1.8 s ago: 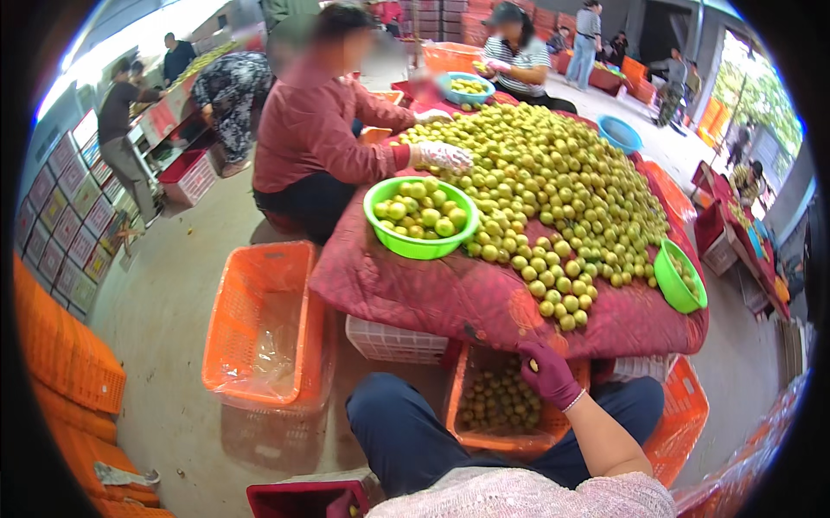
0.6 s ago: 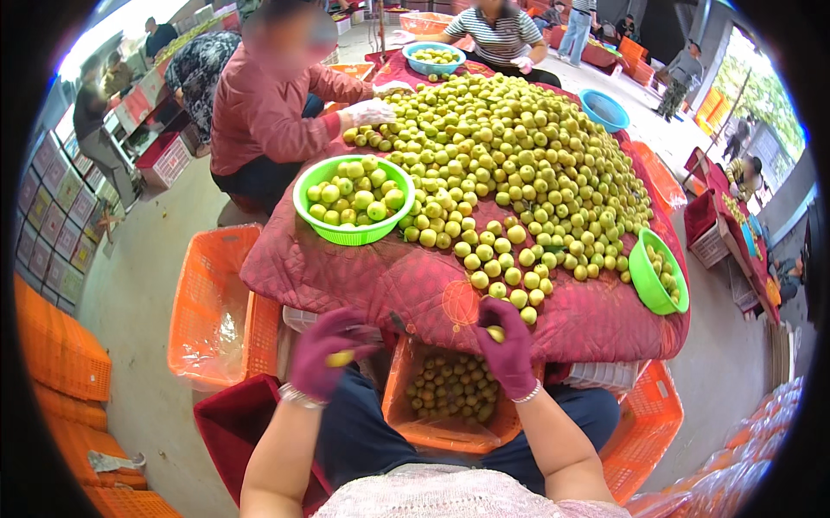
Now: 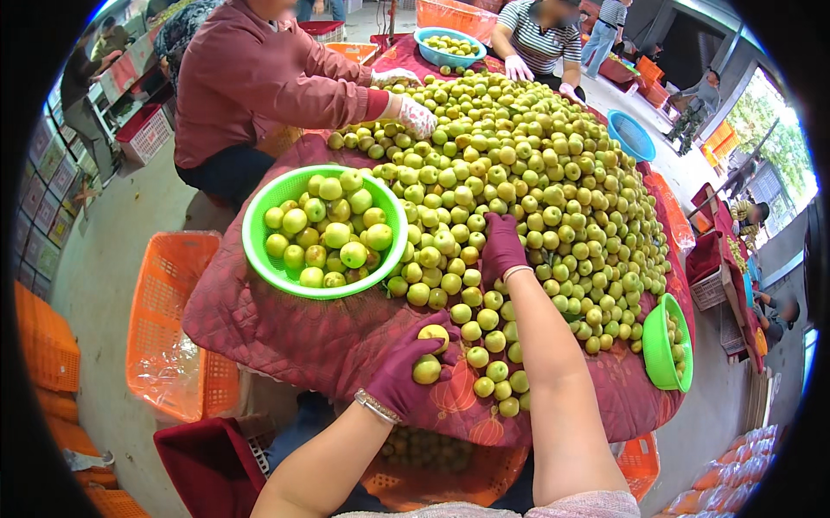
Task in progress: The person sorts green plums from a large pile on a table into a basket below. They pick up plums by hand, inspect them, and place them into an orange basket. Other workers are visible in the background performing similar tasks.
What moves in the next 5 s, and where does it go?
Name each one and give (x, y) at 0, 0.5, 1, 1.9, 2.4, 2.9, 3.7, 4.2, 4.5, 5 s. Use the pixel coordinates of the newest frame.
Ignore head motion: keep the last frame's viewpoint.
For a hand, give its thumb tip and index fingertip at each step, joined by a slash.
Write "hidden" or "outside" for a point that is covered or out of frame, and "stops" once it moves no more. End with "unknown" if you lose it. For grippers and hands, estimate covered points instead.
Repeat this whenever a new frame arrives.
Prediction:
handful of green plums: (429, 355) (448, 339) (430, 335) (402, 345) (405, 337) (417, 331) (395, 332) (414, 339) (457, 366) (547, 350)
yellow-green plum: hidden hidden hidden hidden hidden (476, 148) (181, 464) hidden hidden hidden
left hand: (438, 342)/(448, 316) (443, 316)/(460, 302) (393, 309)/(429, 299) (369, 316)/(406, 311) (364, 309)/(408, 287) (382, 308)/(405, 285) (345, 310)/(381, 288) (363, 312)/(406, 285) (450, 350)/(459, 317) (387, 320)/(413, 297)
right hand: (489, 243)/(489, 215) (485, 250)/(495, 230) (496, 212)/(502, 188) (437, 208)/(437, 201) (423, 299)/(416, 261) (478, 169)/(476, 155) (253, 477)/(206, 448) (462, 364)/(481, 322) (472, 350)/(459, 321) (586, 348)/(569, 321)

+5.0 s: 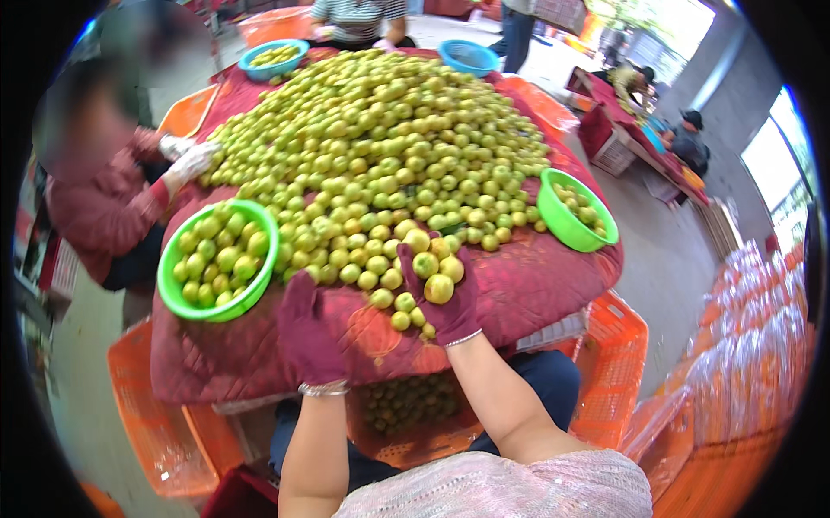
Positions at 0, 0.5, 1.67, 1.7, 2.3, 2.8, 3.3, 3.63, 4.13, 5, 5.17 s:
handful of green plums: (434, 265) (583, 211) hidden hidden hidden hidden hidden hidden hidden hidden hidden
blemished yellow plum: hidden hidden (469, 285) (461, 292) (429, 323) (472, 293) (439, 335) hidden hidden hidden hidden
green plum: hidden hidden (404, 320) (404, 320) (391, 330) (246, 509) hidden hidden hidden hidden hidden
green plum: hidden hidden hidden hidden hidden (429, 330) (427, 343) (432, 350) hidden hidden hidden
left hand: (286, 303)/(299, 276) (309, 294)/(317, 274) (332, 293)/(343, 288) (333, 294)/(343, 289) (368, 332)/(384, 318) (234, 505)/(235, 500) (226, 459)/(210, 449) (361, 324)/(351, 298) (404, 316)/(401, 294) (343, 279)/(347, 274) (352, 282)/(348, 271)
right hand: (468, 248)/(442, 233) (593, 198)/(583, 193) (448, 298)/(448, 275) (445, 301)/(444, 278) (430, 346)/(407, 315) (454, 300)/(457, 301) (430, 347)/(431, 326) (436, 363)/(427, 338) (447, 281)/(446, 273) (392, 252)/(392, 244) (387, 287)/(382, 268)

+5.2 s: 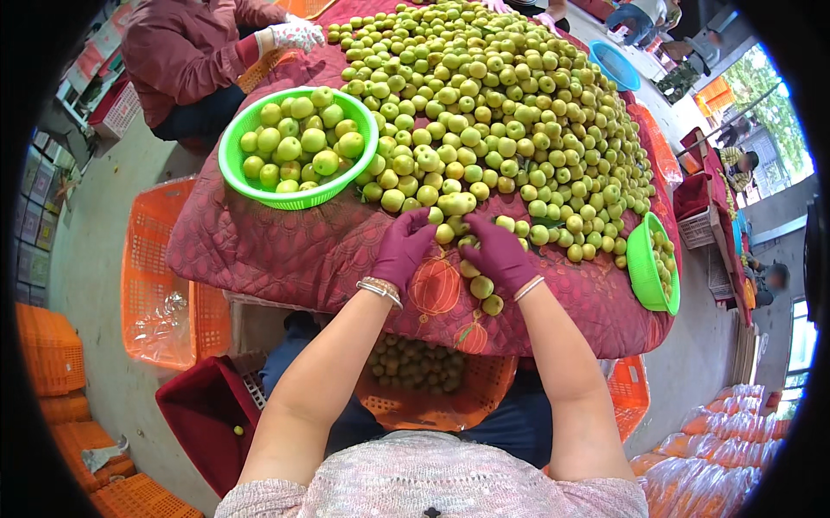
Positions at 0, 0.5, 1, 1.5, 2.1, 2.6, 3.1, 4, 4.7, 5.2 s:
yellow-green plum: (468, 242) (619, 384) hidden hidden hidden hidden hidden hidden hidden hidden
green plum: hidden hidden hidden hidden hidden hidden hidden (461, 270) (220, 428) hidden
left hand: (433, 225)/(431, 212) (440, 259)/(445, 235) (410, 229)/(407, 210) (411, 176)/(420, 183) (411, 180)/(431, 181) (407, 181)/(428, 183) (410, 180)/(423, 186) (427, 178)/(446, 178) (430, 180)/(443, 183) (439, 192)/(443, 193)
right hand: (463, 246)/(466, 225) (603, 381)/(618, 371) (551, 419)/(558, 415) (588, 270)/(596, 251) (460, 213)/(464, 212) (461, 197)/(450, 182) (538, 221)/(526, 204) (452, 283)/(458, 261) (503, 235)/(510, 218) (469, 230)/(482, 220)

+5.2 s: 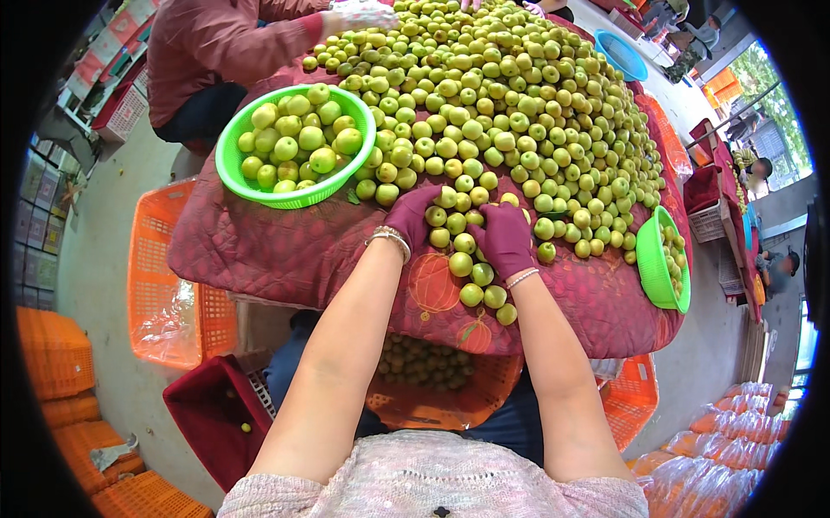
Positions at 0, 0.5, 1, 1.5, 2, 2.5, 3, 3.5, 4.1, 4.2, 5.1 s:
green plum: hidden (458, 225) (204, 422) hidden hidden hidden hidden hidden hidden hidden hidden
green plum: hidden hidden (459, 248) (218, 397) hidden hidden hidden hidden hidden hidden hidden
green plum: hidden hidden hidden hidden hidden hidden hidden hidden (474, 248) (476, 250) (593, 246)
right hand: (474, 226)/(487, 216) (440, 243)/(459, 209) (451, 250)/(455, 233) (400, 321)/(400, 280) (518, 218)/(524, 198) (468, 224)/(473, 193) (548, 244)/(542, 235) (505, 302)/(512, 288) (476, 252)/(471, 237) (479, 258)/(473, 237) (593, 248)/(594, 229)

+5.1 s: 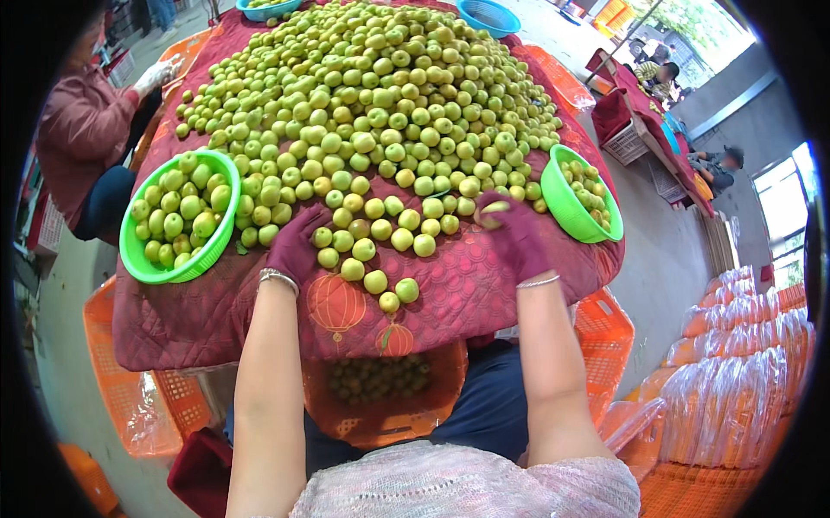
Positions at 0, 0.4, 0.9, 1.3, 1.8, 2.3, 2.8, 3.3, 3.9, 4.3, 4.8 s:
green plum: (493, 214) (583, 189) hidden hidden hidden hidden hidden hidden hidden hidden hidden
pair of yellow-green plums: hidden hidden hidden hidden hidden hidden hidden (360, 210) (358, 204) (400, 218) (542, 202)
left hand: (310, 212)/(324, 205) (317, 208)/(329, 203) (318, 207)/(330, 202) (322, 205)/(334, 202) (324, 209)/(334, 207) (316, 202)/(333, 203) (308, 215)/(319, 211) (375, 252)/(369, 233) (380, 265)/(374, 244) (375, 263)/(372, 241) (369, 266)/(364, 243)
right hand: (493, 216)/(488, 197) (571, 187)/(576, 175) (408, 227)/(408, 218) (432, 273)/(422, 263) (414, 223)/(403, 209) (392, 226)/(376, 206) (266, 220)/(257, 203) (371, 214)/(366, 195) (359, 206)/(356, 190) (403, 209)/(381, 186) (537, 194)/(542, 174)

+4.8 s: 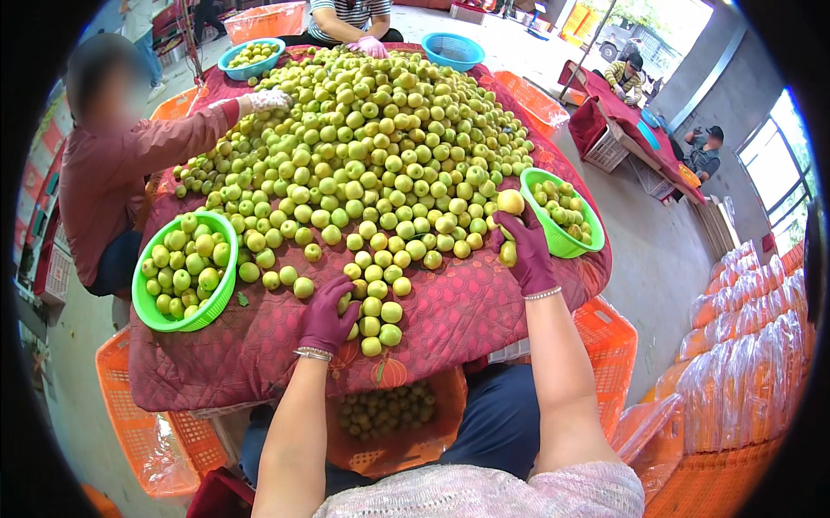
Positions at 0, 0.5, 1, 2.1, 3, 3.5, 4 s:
pair of yellow-green plums: (510, 223) (479, 244) (369, 344) (549, 221) hidden hidden hidden
green plum: (345, 304) (348, 295) (218, 450) hidden hidden hidden hidden
left hand: (360, 306)/(353, 285) (358, 297)/(348, 275) (233, 438)/(220, 434) (295, 324)/(281, 301) (303, 256)/(312, 253) stops
right hand: (502, 216)/(506, 196) (462, 248)/(468, 213) (363, 313)/(336, 322) (534, 214)/(536, 207) (430, 239)/(428, 228) (463, 223)/(466, 212) (356, 294)/(337, 282)

